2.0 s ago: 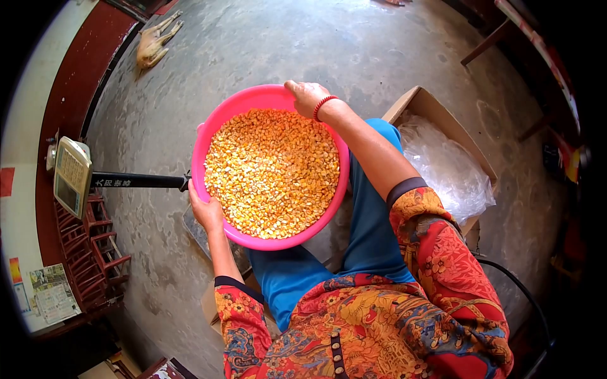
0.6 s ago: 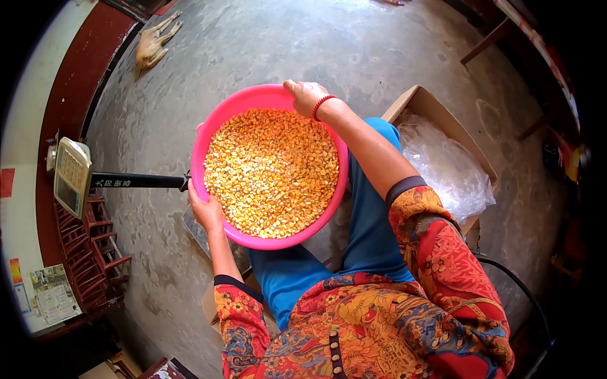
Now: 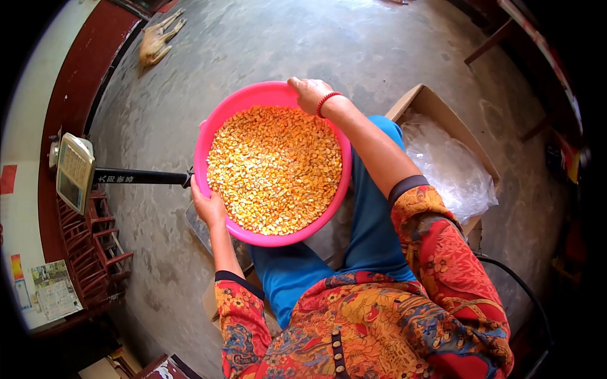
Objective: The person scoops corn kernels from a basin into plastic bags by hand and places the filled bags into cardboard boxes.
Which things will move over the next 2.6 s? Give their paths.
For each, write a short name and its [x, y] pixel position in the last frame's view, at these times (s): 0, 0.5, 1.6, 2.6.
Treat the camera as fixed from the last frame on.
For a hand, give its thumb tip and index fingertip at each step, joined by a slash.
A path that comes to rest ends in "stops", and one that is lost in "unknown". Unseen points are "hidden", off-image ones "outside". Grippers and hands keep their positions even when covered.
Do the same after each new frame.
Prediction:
right hand: [300, 96]/[291, 86] [407, 119]/[409, 110] [489, 149]/[483, 151] [480, 128]/[464, 123]

